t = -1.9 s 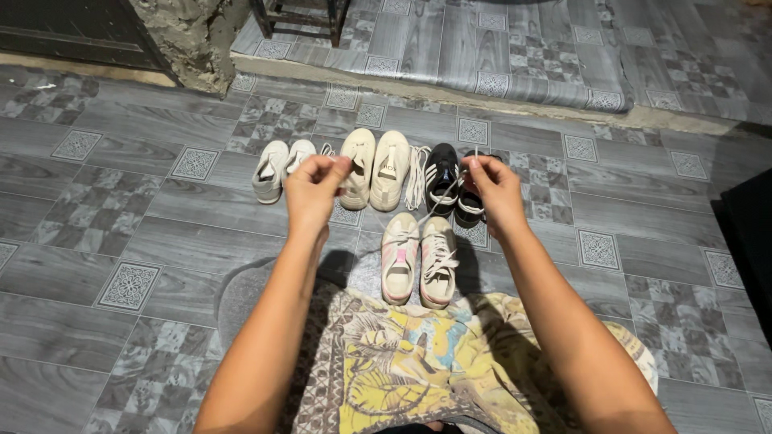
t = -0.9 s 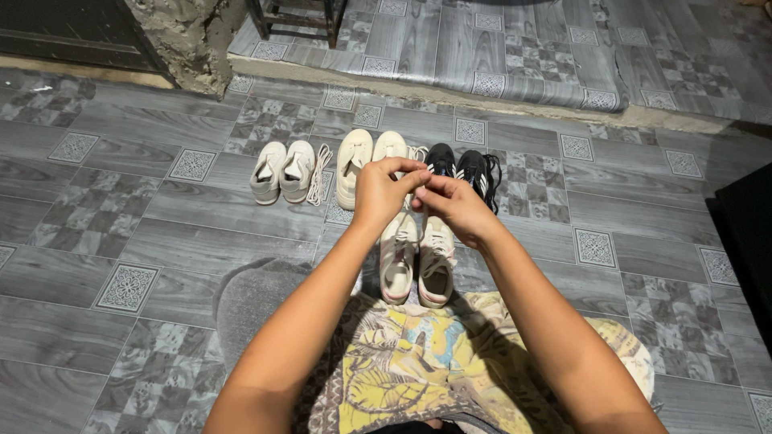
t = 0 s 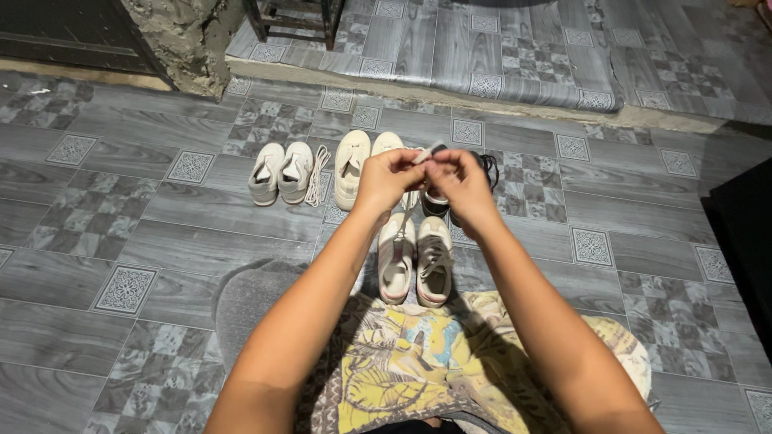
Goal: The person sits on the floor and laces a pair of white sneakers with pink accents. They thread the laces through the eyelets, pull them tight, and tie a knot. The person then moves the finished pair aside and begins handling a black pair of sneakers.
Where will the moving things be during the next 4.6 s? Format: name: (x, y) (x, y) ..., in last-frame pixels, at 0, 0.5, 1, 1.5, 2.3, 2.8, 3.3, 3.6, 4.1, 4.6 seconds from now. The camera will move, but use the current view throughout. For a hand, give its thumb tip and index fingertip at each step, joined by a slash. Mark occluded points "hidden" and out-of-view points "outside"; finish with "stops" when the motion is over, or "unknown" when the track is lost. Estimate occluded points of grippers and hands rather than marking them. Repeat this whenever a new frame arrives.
white shoelace: (409, 199) (403, 223) (396, 230) (396, 239) (394, 242) (393, 244) (394, 247) (394, 245) (394, 242) (392, 237)
left hand: (425, 166)/(426, 157) (374, 143)/(385, 151) (318, 161)/(325, 157) (363, 226)/(363, 223) (381, 249)/(381, 246) (388, 249)/(384, 247) (385, 258)/(393, 250) (386, 259)/(391, 254) (390, 253)/(390, 254) (398, 247)/(397, 241)
right hand: (430, 166)/(433, 160) (449, 165)/(441, 168) (467, 171)/(462, 171) (440, 216)/(439, 212) (407, 251)/(409, 248) (400, 252)/(407, 251) (401, 264)/(408, 257) (407, 258)/(407, 248) (404, 251)/(402, 247) (402, 247)/(404, 237)

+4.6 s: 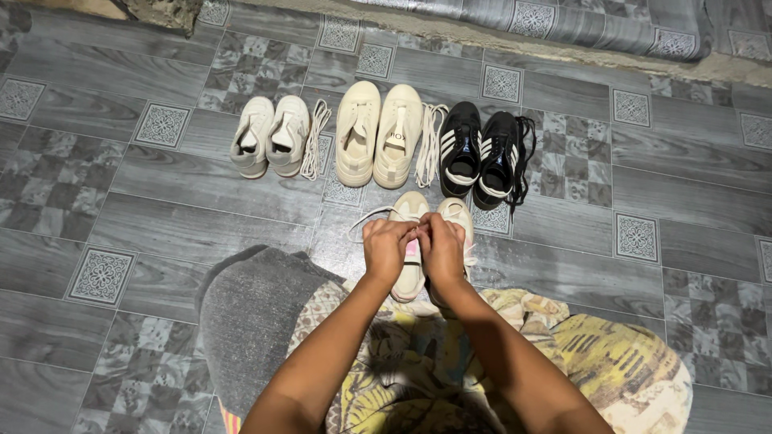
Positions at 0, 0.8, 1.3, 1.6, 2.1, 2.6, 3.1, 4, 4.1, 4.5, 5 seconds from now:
white shoelace: (409, 221) (422, 224) (423, 225) (423, 225) (428, 219) (432, 209) (439, 202) (423, 201) (423, 202) (416, 221) (412, 225)
left hand: (416, 232)/(415, 225) (413, 228)/(413, 224) (413, 219)/(412, 214) (423, 209)/(421, 204) (432, 192)/(430, 195) (440, 170)/(444, 171) (436, 169)/(436, 166) (423, 169)/(427, 169) (418, 168)/(421, 169) (374, 156)/(376, 155) (373, 197)/(374, 188)
right hand: (420, 233)/(423, 222) (388, 282)/(407, 242) (392, 280)/(396, 245) (392, 281)/(400, 243) (393, 282)/(401, 239) (394, 272)/(398, 239) (377, 273)/(391, 236) (423, 213)/(431, 198) (432, 205)/(434, 195) (505, 163)/(488, 168) (460, 206)/(458, 197)

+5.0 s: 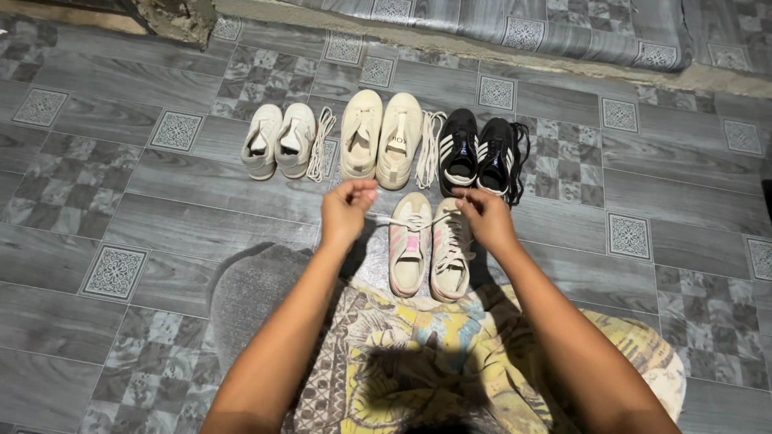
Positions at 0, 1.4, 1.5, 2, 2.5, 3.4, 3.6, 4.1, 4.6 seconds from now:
left hand: (375, 193)/(375, 185) (397, 233)/(397, 232) (396, 233)/(398, 232) (396, 234)/(398, 230) (400, 234)/(400, 230) (399, 242)/(399, 230) (391, 242)/(402, 231) (402, 243)/(406, 235) (407, 238)/(408, 235)
right hand: (459, 202)/(457, 194) (437, 241)/(432, 237) (437, 241)/(431, 237) (427, 238)/(428, 234) (422, 236)/(428, 233) (420, 246)/(427, 239) (424, 245)/(429, 236) (423, 243)/(421, 239) (415, 240)/(419, 235)

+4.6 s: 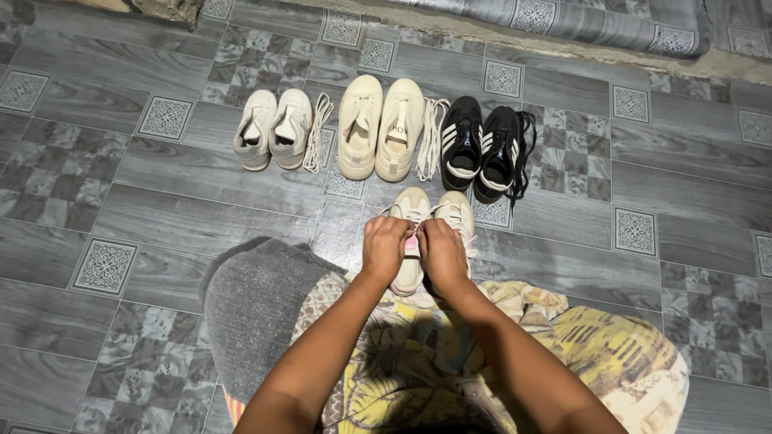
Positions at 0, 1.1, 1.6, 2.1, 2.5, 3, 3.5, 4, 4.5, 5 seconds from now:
white shoelace: (413, 218) (419, 220) (425, 223) (427, 228) (430, 223) (414, 215) (430, 220) (417, 227) stops
left hand: (410, 232)/(412, 229) (419, 227)/(418, 226) (422, 227)/(418, 225) (427, 206)/(427, 206) (439, 199)/(440, 201) (407, 187)/(412, 189) (436, 198)/(441, 200) (401, 200)/(409, 204) (409, 241)/(411, 237) (412, 242)/(408, 239)
right hand: (419, 234)/(423, 229) (392, 287)/(410, 245) (395, 294)/(393, 255) (393, 296)/(395, 246) (393, 296)/(395, 244) (393, 296)/(398, 244) (388, 273)/(398, 242) (404, 267)/(411, 250) (415, 249)/(428, 244) (419, 248)/(425, 244)

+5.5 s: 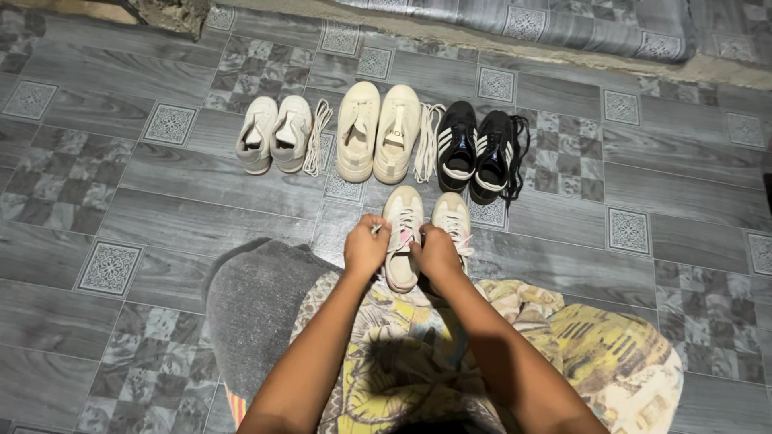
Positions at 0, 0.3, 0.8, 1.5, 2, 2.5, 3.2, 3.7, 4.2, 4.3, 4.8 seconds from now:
left hand: (389, 224)/(381, 224) (399, 224)/(394, 225) (396, 230)/(396, 228) (404, 225)/(401, 223) (400, 222)/(404, 229) (393, 226)/(386, 230) (395, 225)/(399, 230) (396, 228)/(389, 237) (399, 234)/(387, 240) (402, 237)/(392, 241) (411, 247)/(406, 248)
right hand: (412, 245)/(422, 231) (410, 244)/(419, 229) (409, 243)/(419, 228) (412, 243)/(421, 227) (413, 240)/(419, 225) (410, 232)/(414, 221) (411, 227)/(412, 222) (414, 229)/(414, 224) (407, 245)/(417, 226) stops

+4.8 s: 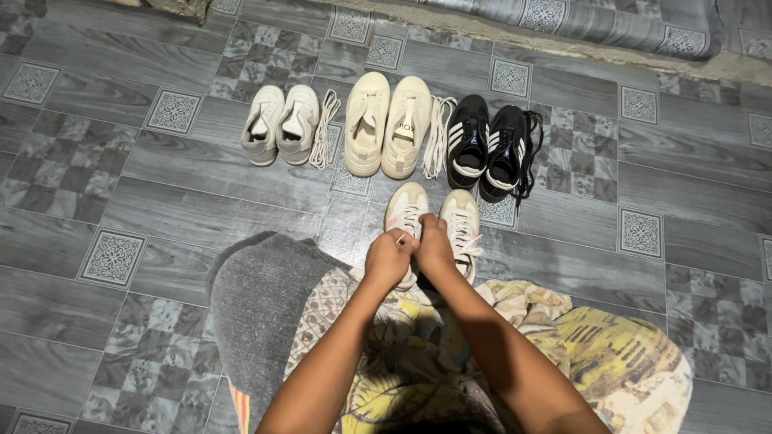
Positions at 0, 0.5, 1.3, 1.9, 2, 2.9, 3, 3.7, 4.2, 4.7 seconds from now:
left hand: (414, 243)/(409, 244) (404, 232)/(403, 226) (410, 229)/(408, 234) (410, 228)/(408, 229) (410, 229)/(409, 229) (395, 204)/(404, 204) (400, 191)/(411, 189) (428, 176)/(440, 163) (370, 159)/(370, 131) (332, 153)/(335, 150)
right hand: (414, 237)/(424, 218) (417, 225)/(419, 221) (421, 220)/(423, 219) (415, 246)/(420, 226) (415, 246)/(420, 227) (422, 245)/(425, 229) (423, 246)/(425, 230) (430, 216)/(430, 198) (409, 239)/(415, 253) (425, 227)/(421, 234)

